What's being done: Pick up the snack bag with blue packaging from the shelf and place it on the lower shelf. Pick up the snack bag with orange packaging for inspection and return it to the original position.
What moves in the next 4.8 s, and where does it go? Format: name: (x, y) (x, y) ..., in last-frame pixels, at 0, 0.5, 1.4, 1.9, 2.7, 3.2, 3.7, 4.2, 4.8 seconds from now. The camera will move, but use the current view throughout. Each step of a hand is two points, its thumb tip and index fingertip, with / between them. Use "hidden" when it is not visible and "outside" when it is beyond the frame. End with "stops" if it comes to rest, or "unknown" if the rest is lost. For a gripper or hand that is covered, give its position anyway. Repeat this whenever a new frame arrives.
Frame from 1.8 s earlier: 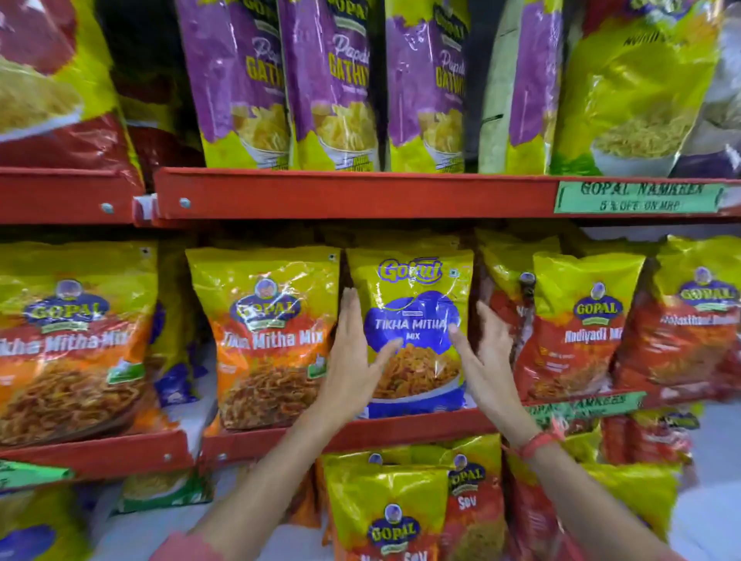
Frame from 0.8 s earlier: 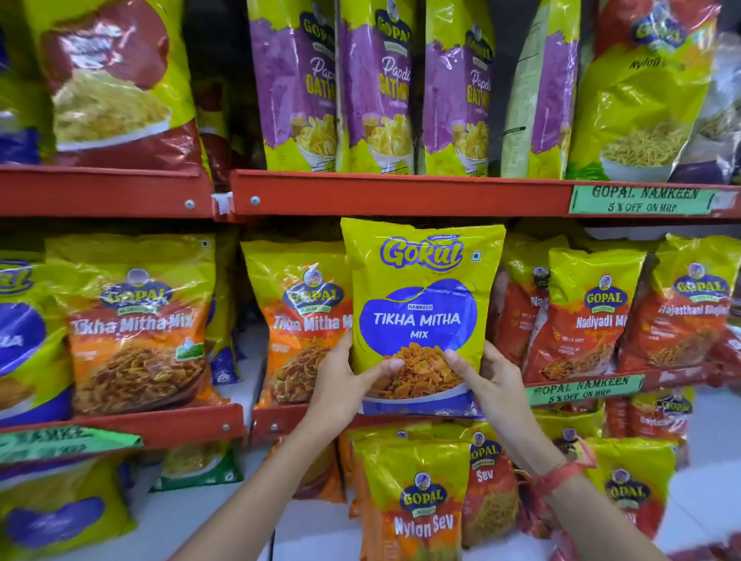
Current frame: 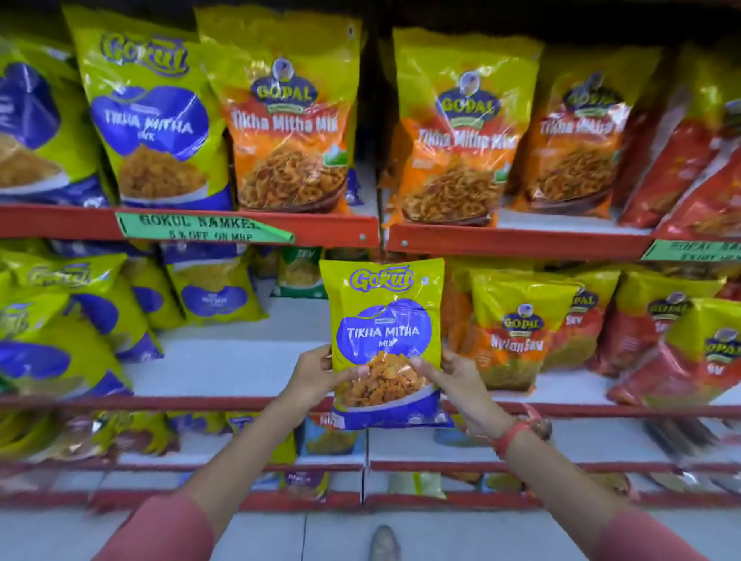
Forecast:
blue and yellow Gokul Tikha Mitha snack bag: (386, 344) (363, 360) stops
orange and yellow Gopal Tikha Mitha snack bag: (285, 118) (285, 118) (285, 118) (295, 120) (410, 113) (615, 122) (599, 147) (589, 145) (589, 145)
left hand: (362, 374)/(357, 358) (302, 319)/(332, 362) (232, 157)/(232, 161) (274, 178)/(244, 147) (370, 182)/(348, 154) (574, 174)/(557, 160) (574, 178)/(552, 191) (509, 172)/(519, 188) (368, 295)/(385, 305)
right hand: (415, 365)/(411, 359) (401, 322)/(382, 351) (338, 163)/(358, 144) (313, 180)/(327, 154) (438, 197)/(445, 166) (631, 186)/(636, 157) (622, 193)/(623, 178) (581, 175)/(580, 159) (426, 306)/(415, 307)

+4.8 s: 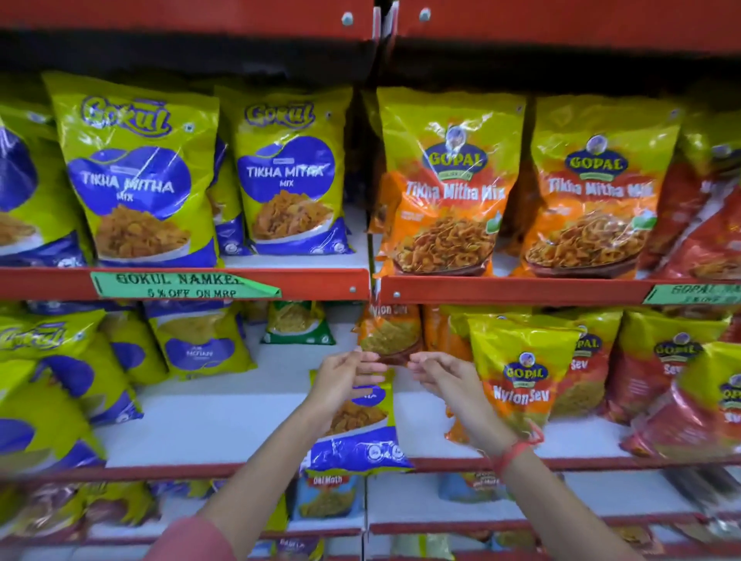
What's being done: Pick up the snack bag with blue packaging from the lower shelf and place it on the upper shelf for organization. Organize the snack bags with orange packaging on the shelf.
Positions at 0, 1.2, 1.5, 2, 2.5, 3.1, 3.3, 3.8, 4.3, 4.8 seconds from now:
blue and yellow Gokul Tikha Mitha snack bag: (355, 420) (347, 432) (334, 428) (308, 257) (299, 182) (283, 195) (289, 191) stops
left hand: (361, 351)/(379, 361) (312, 414)/(321, 426) (293, 422)/(306, 426) (255, 260)/(272, 258) (254, 181)/(266, 175) (186, 110)/(177, 105) (190, 91)/(188, 88) (279, 205)/(258, 165) (324, 206)/(318, 161) (596, 155)/(566, 124)
right hand: (422, 361)/(411, 363) (369, 426)/(367, 419) (354, 448)/(357, 424) (337, 298)/(339, 262) (320, 220)/(325, 194) (351, 125)/(365, 113) (355, 112)/(362, 105) (291, 214)/(315, 172) (358, 231)/(372, 176) (684, 138)/(684, 122)

